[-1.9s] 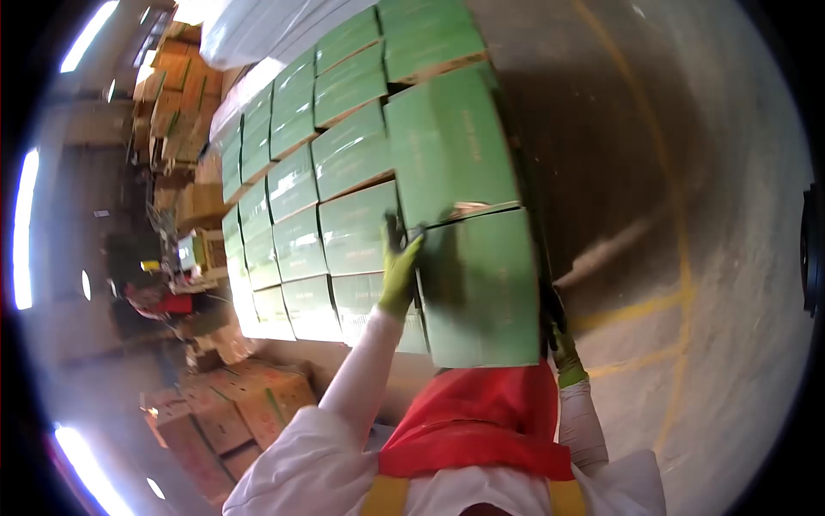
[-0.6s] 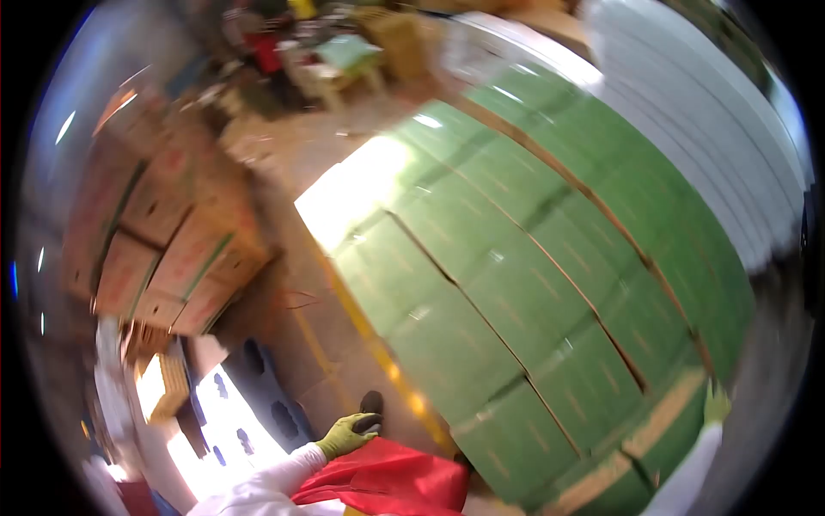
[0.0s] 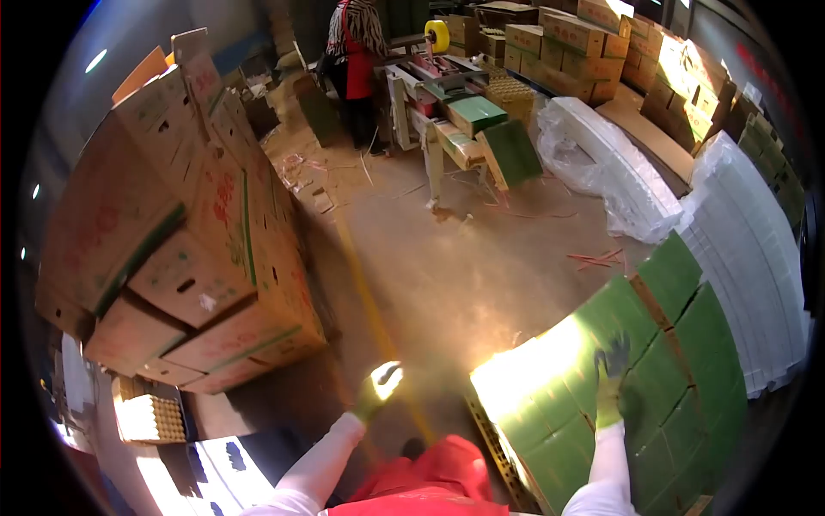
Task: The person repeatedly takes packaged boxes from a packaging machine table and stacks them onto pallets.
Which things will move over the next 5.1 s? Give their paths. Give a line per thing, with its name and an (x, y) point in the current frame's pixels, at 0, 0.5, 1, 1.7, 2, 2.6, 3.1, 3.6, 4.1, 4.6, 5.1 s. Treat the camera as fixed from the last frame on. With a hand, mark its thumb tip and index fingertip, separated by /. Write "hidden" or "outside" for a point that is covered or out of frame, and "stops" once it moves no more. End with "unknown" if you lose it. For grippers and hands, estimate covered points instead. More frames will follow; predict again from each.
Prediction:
green carton: hidden (468, 91) (477, 101) (547, 137) (666, 265) (686, 513) stops
green carton: (477, 114) (477, 114) (505, 122) (563, 179) (645, 352) outside outside stops
green carton: hidden hidden hidden hidden hidden hidden hidden hidden (461, 92) (477, 106) (632, 265)
green carton: hidden hidden hidden hidden hidden hidden hidden (489, 108) (489, 108) (512, 132) (607, 349)
left hand: (400, 381)/(397, 370) (391, 195)/(393, 202) (460, 106)/(462, 113) (529, 153)/(529, 158) (633, 279)/(642, 275) outside outside (561, 192)/(562, 197) (441, 103)/(441, 117) (472, 108)/(472, 117) (612, 270)/(614, 281)
right hand: (600, 354)/(624, 334) (507, 191)/(501, 199) (496, 140)/(513, 155) (545, 219)/(562, 233) (600, 387)/(598, 418) outside outside (621, 342)/(632, 343) (514, 161)/(518, 170) (511, 143)/(531, 157) (571, 381)/(581, 411)

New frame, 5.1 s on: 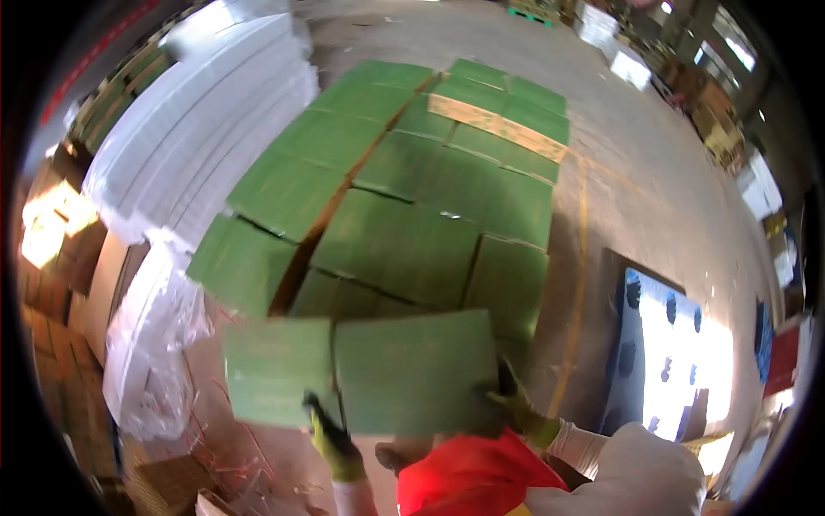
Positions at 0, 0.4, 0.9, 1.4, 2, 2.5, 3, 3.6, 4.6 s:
green carton: (280, 372) (449, 142) (450, 128) stops
green carton: (416, 374) (546, 178) (537, 152) hidden hidden hidden (527, 160) stops
green carton: hidden hidden hidden hidden hidden outside outside (364, 254) (416, 202)
green carton: hidden hidden hidden outside outside outside outside (487, 295) (484, 254)
left hand: (313, 409)/(315, 391) (478, 156)/(470, 155) (486, 182)/(476, 187) (330, 427)/(334, 412) outside outside outside (403, 293)/(402, 277) (334, 467)/(334, 460)
right hand: (479, 393)/(491, 351) (574, 201)/(574, 193) (562, 165)/(556, 163) (516, 229)/(525, 210) (235, 497)/(229, 483) outside outside/(231, 492) (546, 320)/(553, 300) (519, 283)/(540, 278)

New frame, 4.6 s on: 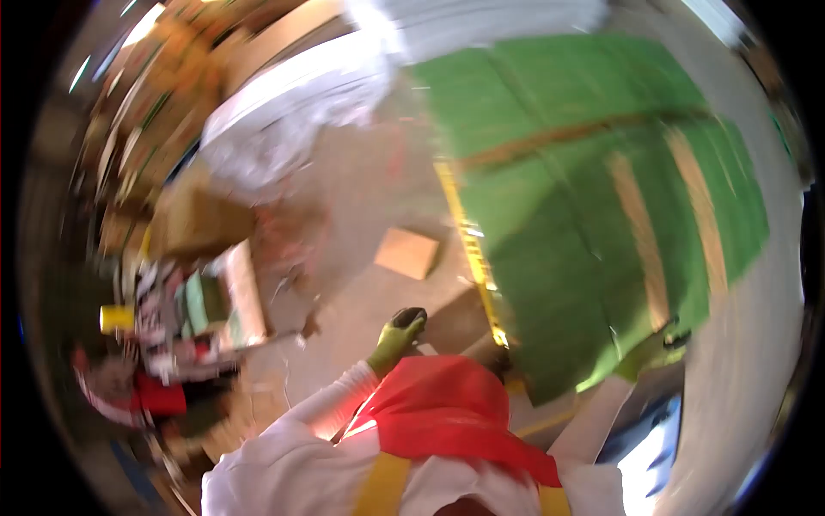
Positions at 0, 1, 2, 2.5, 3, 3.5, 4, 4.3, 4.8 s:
green carton: hidden (176, 313) (580, 226) (606, 203) stops
green carton: (204, 303) (176, 288) (627, 342) (635, 318) hidden hidden hidden hidden (630, 318)
green carton: hidden hidden hidden hidden hidden (177, 317) (193, 309) (211, 311) (337, 277)
green carton: hidden hidden hidden hidden (192, 303) (192, 303) (210, 291) (244, 291) (427, 355)
left hand: (422, 319)/(424, 313) (189, 329)/(197, 321) (570, 251)/(573, 241) (510, 283)/(506, 278) (258, 332)/(268, 334) (192, 351)/(207, 351) (190, 321)/(198, 315) (218, 327)/(220, 320) (335, 312)/(343, 295)
right hand: (677, 320)/(685, 331) (232, 300)/(244, 281) (616, 384)/(631, 374) (635, 355)/(639, 349) (533, 273)/(545, 264) (260, 275)/(269, 261) (241, 296)/(251, 275) (291, 296)/(298, 281) (458, 395)/(490, 377)

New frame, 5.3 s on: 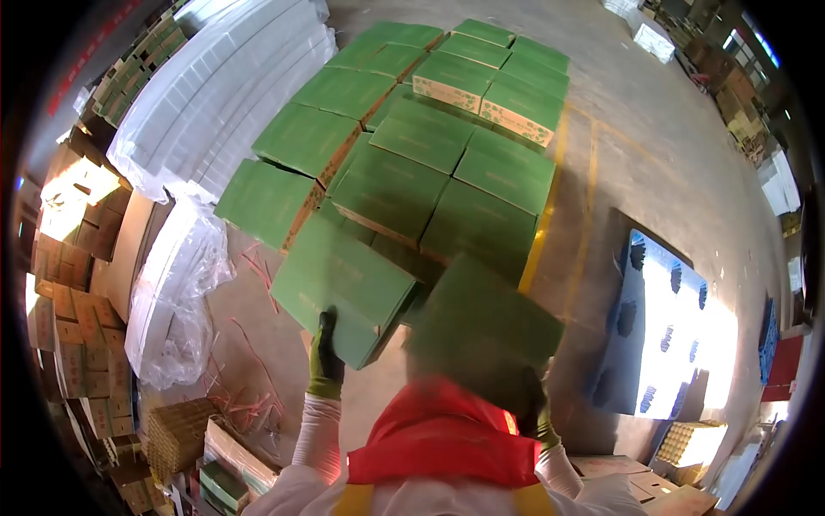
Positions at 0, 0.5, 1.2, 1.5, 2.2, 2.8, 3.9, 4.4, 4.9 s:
green carton: (342, 286) (411, 247) (409, 250) (399, 254) (464, 140) (477, 44) (497, 39) (482, 51) (491, 41)
green carton: (483, 329) (502, 221) (506, 222) (501, 222) (546, 146) (548, 57) (541, 64) stops
left hand: (324, 318)/(336, 307) (389, 263)/(386, 256) (383, 272)/(385, 264) (382, 276)/(378, 262) (442, 131)/(436, 130) (464, 23)/(462, 26) (481, 24)/(474, 24) (507, 36)/(493, 40) (510, 55)/(504, 58)
right hand: (532, 373)/(524, 358) (520, 259)/(522, 255) (499, 191)/(501, 152) (497, 174)/(499, 146) (588, 160)/(582, 149) (565, 60)/(573, 66) (573, 62)/(570, 60) (519, 21)/(511, 23) (489, 26)/(479, 25)

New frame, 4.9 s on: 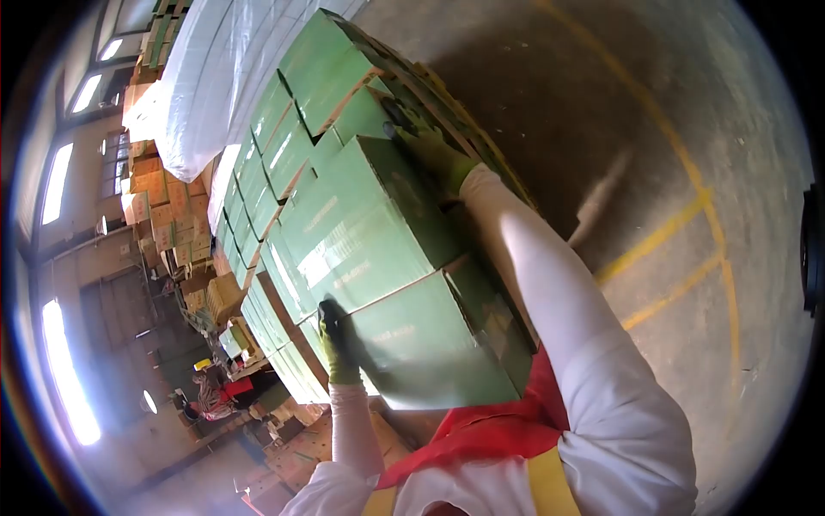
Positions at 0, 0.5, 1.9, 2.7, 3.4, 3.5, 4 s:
green carton: hidden hidden hidden hidden (204, 369) (204, 369) (218, 350)
green carton: hidden hidden hidden (212, 382) (216, 357) stops
left hand: (334, 310)/(335, 300) (326, 306)/(340, 295) (321, 458)/(322, 451) (267, 403)/(272, 400) (231, 362)/(234, 360) (231, 357)/(234, 354) (230, 351)/(231, 348)
right hand: (394, 138)/(384, 117) (501, 248)/(494, 219) (333, 437)/(338, 428) (241, 378)/(243, 375) (222, 339)/(219, 331) (228, 338)/(225, 328) (236, 353)/(240, 344)

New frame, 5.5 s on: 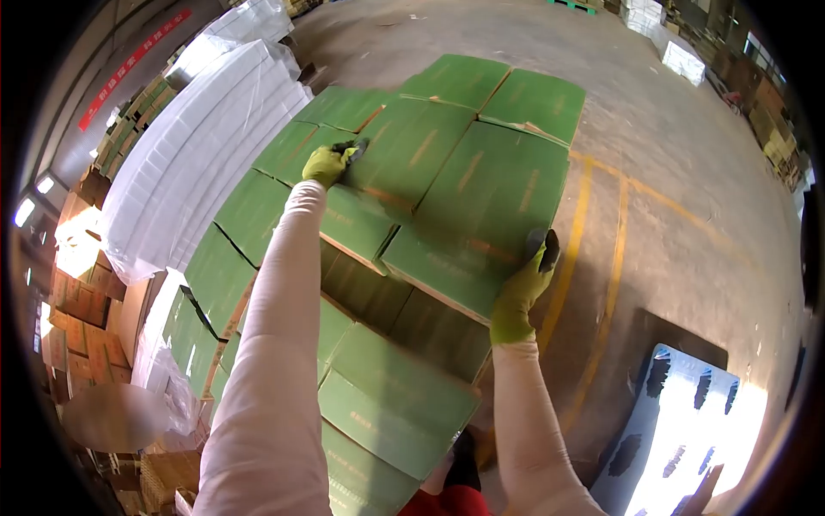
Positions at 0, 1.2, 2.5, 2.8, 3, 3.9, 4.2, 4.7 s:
green carton: hidden hidden (194, 490) (225, 450) (228, 452) hidden hidden hidden
green carton: hidden outside outside (345, 502) (336, 507) hidden hidden hidden
left hand: (353, 151)/(346, 146) outside (197, 510)/(210, 507) (245, 488)/(245, 476) (249, 489)/(252, 479) outside outside outside
right hand: (544, 241)/(548, 229) (178, 498)/(175, 486) outside outside outside (210, 502)/(215, 500) (181, 499)/(181, 496) (180, 515)/(172, 497)

